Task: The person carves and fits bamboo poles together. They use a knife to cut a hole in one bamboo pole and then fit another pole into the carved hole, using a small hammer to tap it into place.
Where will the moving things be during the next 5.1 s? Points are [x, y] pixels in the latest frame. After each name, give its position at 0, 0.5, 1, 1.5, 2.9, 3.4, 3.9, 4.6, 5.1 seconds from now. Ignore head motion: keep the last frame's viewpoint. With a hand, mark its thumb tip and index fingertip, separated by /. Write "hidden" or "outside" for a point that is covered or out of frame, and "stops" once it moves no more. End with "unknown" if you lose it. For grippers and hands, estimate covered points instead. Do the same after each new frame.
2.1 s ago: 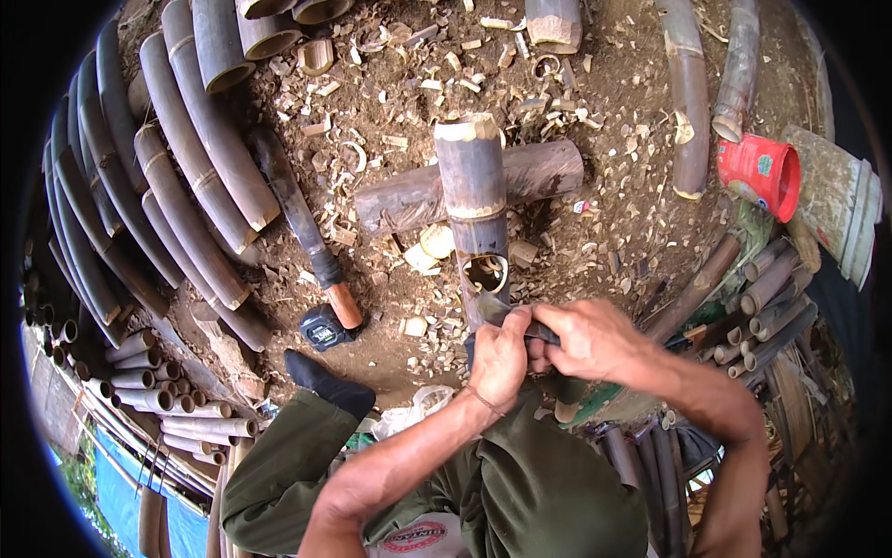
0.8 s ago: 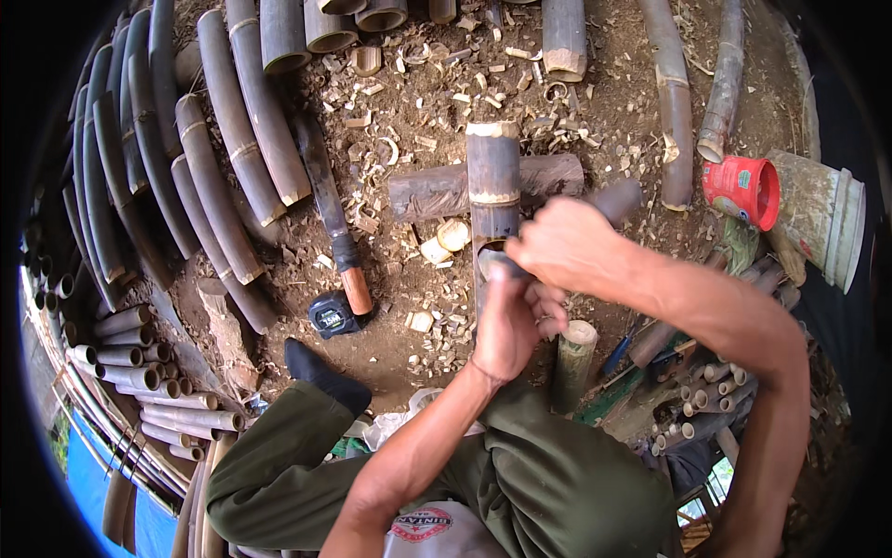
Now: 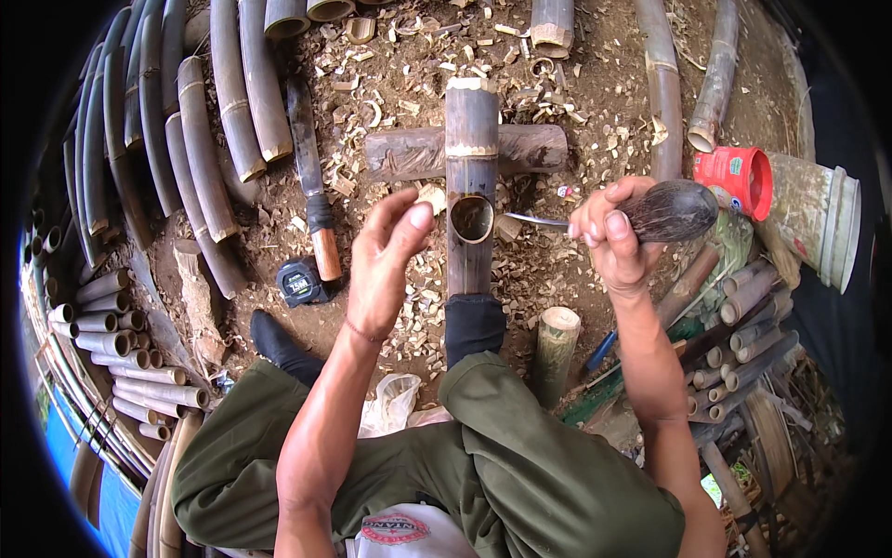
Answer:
curved carving knife with dark handle: [613, 220] [570, 228] [590, 215] [495, 330] [489, 330] [489, 301] [563, 193] [542, 154] [595, 263]
left hand: [420, 209]/[413, 193] [493, 254]/[466, 227] [494, 258]/[477, 224] [484, 263]/[482, 220] [479, 261]/[476, 223] [482, 240]/[481, 230] [496, 225]/[480, 225] [478, 262]/[455, 248] [595, 327]/[561, 298]
right hand: [602, 214]/[606, 189] [533, 226]/[552, 199] [599, 188]/[596, 192] [476, 360]/[474, 343] [481, 365]/[472, 349] [481, 335]/[476, 326] [557, 179]/[566, 162] [497, 181]/[503, 172] [624, 270]/[661, 201]

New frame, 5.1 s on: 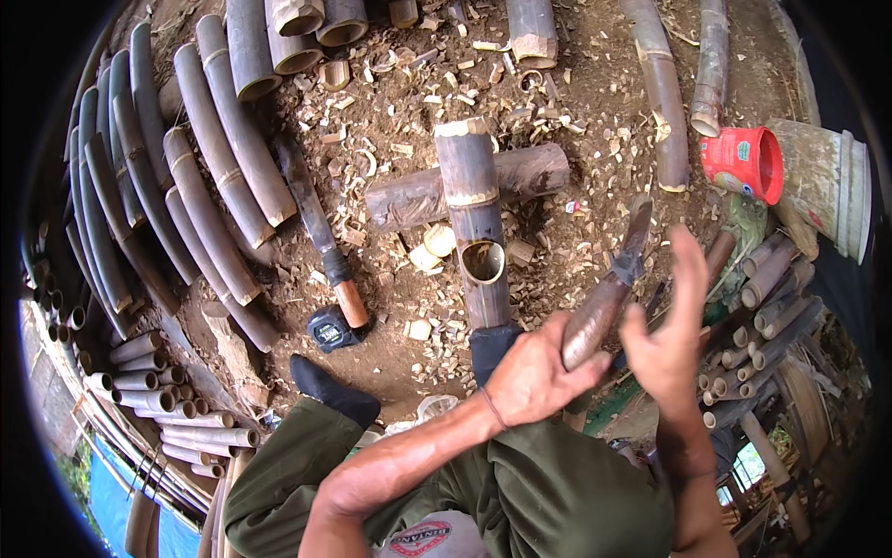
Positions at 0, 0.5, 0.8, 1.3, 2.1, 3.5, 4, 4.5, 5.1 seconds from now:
curved carving knife with dark handle: [606, 293] [529, 272] [515, 290] [476, 313] [442, 190] [498, 310] [429, 320] [457, 333] [498, 315]
left hand: [607, 360]/[577, 327] [526, 284]/[563, 278] [519, 297]/[543, 299] [487, 302]/[468, 334] [473, 257]/[511, 257] [509, 385]/[498, 366] [380, 344]/[385, 333] [420, 364]/[426, 344] [515, 383]/[501, 360]
right hand: [633, 303]/[667, 231] [568, 320]/[560, 291] [556, 344]/[552, 324] [469, 356]/[478, 314] [520, 272]/[527, 262] [498, 309]/[493, 314] [462, 322]/[440, 317] [485, 339]/[471, 331] [494, 305]/[492, 317]

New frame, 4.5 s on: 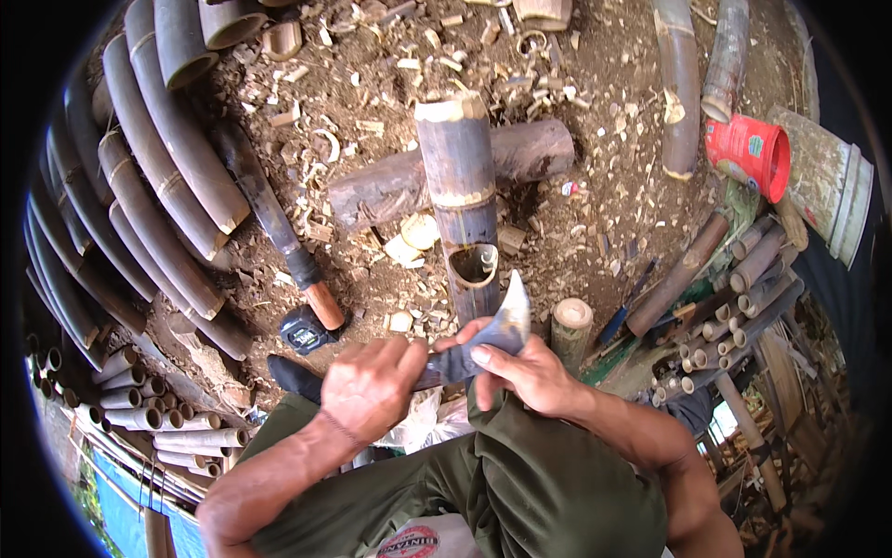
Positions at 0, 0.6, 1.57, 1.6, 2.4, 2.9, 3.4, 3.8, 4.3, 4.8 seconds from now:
curved carving knife with dark handle: [453, 361] [494, 332] [461, 205] [444, 217] [625, 245] [626, 268] stops
brown bamboo pole: [152, 230] [152, 230] hidden hidden [148, 223] [223, 427] [267, 365] [621, 479] [601, 490] [583, 492]
green bamboo mallet: [570, 332] [570, 332] [570, 332] [570, 332] [570, 332] [570, 332] [570, 332] [570, 332] [741, 478] hidden
left hand: [408, 376]/[414, 357] [506, 380]/[489, 354] [434, 231]/[421, 233] [427, 237]/[413, 239] [225, 266]/[188, 279] [307, 430]/[294, 353] [309, 343]/[256, 276] [687, 496]/[735, 422] [628, 453]/[655, 418] [599, 465]/[660, 428]
right hand: [478, 351]/[461, 339] [484, 305]/[480, 314] [492, 261]/[469, 246] [492, 263]/[466, 249] [616, 227]/[638, 205] [567, 319]/[591, 307] [553, 324]/[577, 305] [556, 366]/[572, 334] [662, 507]/[742, 444] unknown

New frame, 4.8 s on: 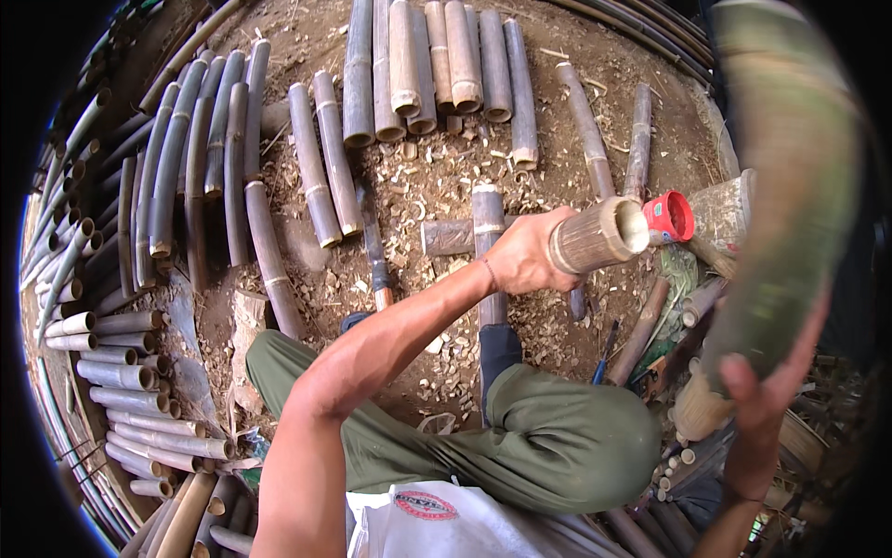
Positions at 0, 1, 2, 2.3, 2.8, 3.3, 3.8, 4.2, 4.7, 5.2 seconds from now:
curved carving knife with dark handle: [576, 300] [576, 300] [576, 300] [576, 300] [573, 282] [545, 309] [607, 277] stops
bamboo pole with carved hole: [489, 251] [489, 251] [489, 251] [489, 251] [489, 251] [489, 251] [489, 251] [489, 251] [507, 331] [499, 348]
brown bamboo pole: [564, 248] [562, 261] [564, 258] [562, 246] [605, 234] [571, 253] [577, 241] [591, 235] [486, 275] [398, 290]
green bamboo mallet: [774, 223] [745, 238] [689, 293] [560, 332] [561, 334] [561, 334] [561, 334] [580, 332] [602, 342] [602, 342]
left hand: [581, 287]/[589, 234] [618, 270]/[608, 208] [601, 279]/[594, 209] [588, 277]/[576, 215] [616, 264]/[594, 206] [631, 284]/[605, 212] [620, 259]/[602, 205] [622, 250]/[584, 175] [458, 203]/[416, 175] [327, 268]/[332, 268]
right hand: [723, 357]/[787, 242] [730, 333]/[784, 259] [654, 369]/[708, 324] [542, 365]/[565, 336] [565, 310]/[568, 279] [529, 324]/[520, 305] [533, 328]/[556, 304] [562, 345]/[580, 336] [502, 439]/[515, 427] [498, 448]/[517, 429]

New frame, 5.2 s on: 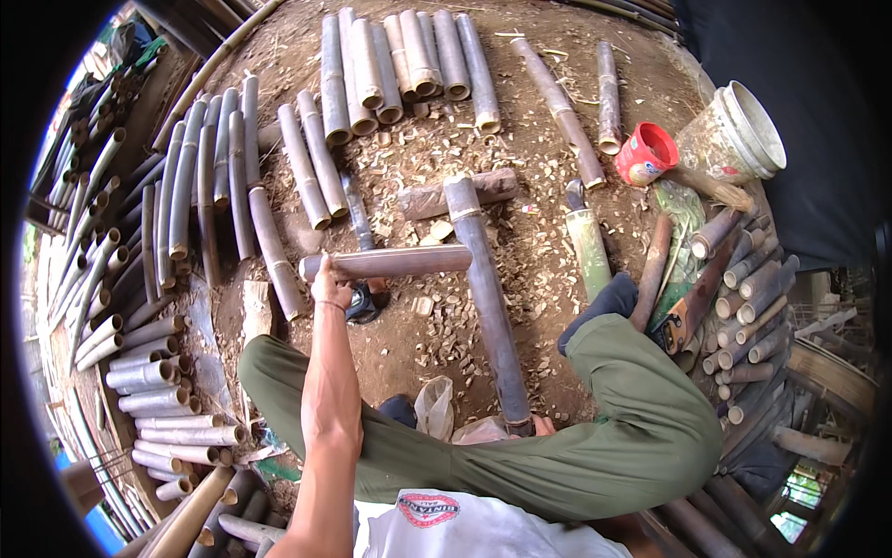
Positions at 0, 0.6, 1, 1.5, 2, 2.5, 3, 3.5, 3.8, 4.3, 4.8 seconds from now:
bamboo pole with carved hole: [488, 300] [511, 291] [471, 224] stops
brown bamboo pole: [387, 262] [415, 255] [387, 263] stops
green bamboo mallet: [590, 258] [590, 258] [590, 258] [539, 274] [539, 247] stops
machete with orange wooden handle: [360, 226] [360, 226] [344, 204] [345, 87] [624, 126] [629, 166] [480, 177] [468, 161] stops
gray-brown bamboo pole with pale ring: [302, 167] [302, 167] [302, 167] [302, 167] [302, 167] [302, 167] [299, 160] [302, 169] [286, 188] [315, 197] [285, 148]
gray-brown bamboo pole with pale ring: [322, 156] [322, 156] [322, 156] [322, 156] [322, 156] [322, 156] [322, 156] [319, 135] [318, 160] [324, 172] [302, 121]
left hand: [324, 253]/[330, 255] [357, 231]/[349, 235] [378, 252]/[368, 251] [359, 158]/[344, 169] [448, 219]/[432, 208] [320, 253]/[295, 253] [330, 218]/[316, 220] [323, 226]/[345, 223] [310, 246]/[331, 246] [340, 242]/[363, 241] [261, 153]/[298, 141]
right hand: [517, 424]/[536, 402] [534, 419]/[553, 403] [518, 401]/[535, 386] [531, 353]/[540, 338] [626, 163]/[616, 165] [626, 182]/[630, 182] [508, 241]/[524, 209] [341, 203]/[355, 171] [370, 193]/[353, 212] [360, 225]/[364, 220] [313, 107]/[312, 140]

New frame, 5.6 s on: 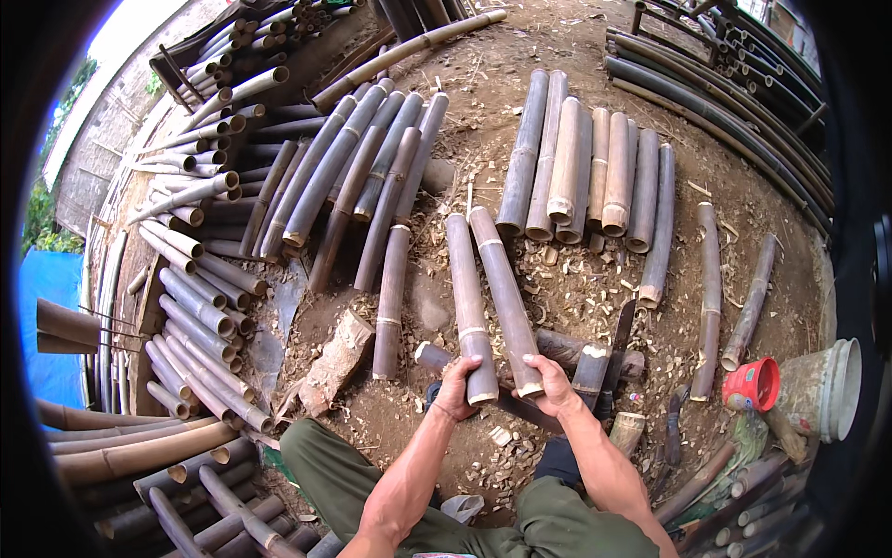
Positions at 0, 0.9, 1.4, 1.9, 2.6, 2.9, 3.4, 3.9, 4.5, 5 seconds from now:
green bamboo mallet: [624, 437] [624, 437] [624, 437] [624, 437] [624, 437] [624, 437] [624, 437] [624, 437] [624, 437] [606, 474]
machete with orange wooden handle: [616, 356] [616, 356] [616, 356] [617, 365] [686, 363] [686, 358] [681, 387] [672, 414] [632, 338] [570, 337]
gray-brown bamboo pole with pale ring: [470, 307] [474, 306] [519, 302] [555, 281] [650, 354] [649, 355] [651, 358] [595, 352] [561, 281] [561, 281]
gray-brown bamboo pole with pale ring: [506, 300] [507, 309] hidden hidden [506, 264] stops
left hand: [477, 356]/[489, 354] [494, 361]/[480, 339] [534, 301]/[528, 297] [585, 324]/[573, 299] [621, 435]/[588, 372] [621, 438]/[593, 376] [620, 442]/[596, 379] [583, 393]/[571, 344] [627, 378]/[616, 388] [540, 341]/[506, 326]
right hand: [527, 358]/[515, 356] [521, 393]/[521, 365] [507, 453]/[516, 412] [598, 412]/[628, 391] [655, 416]/[668, 395] [669, 417]/[672, 401] [678, 405]/[684, 400] [678, 434]/[683, 428] [612, 397]/[654, 363] [587, 501]/[617, 483]

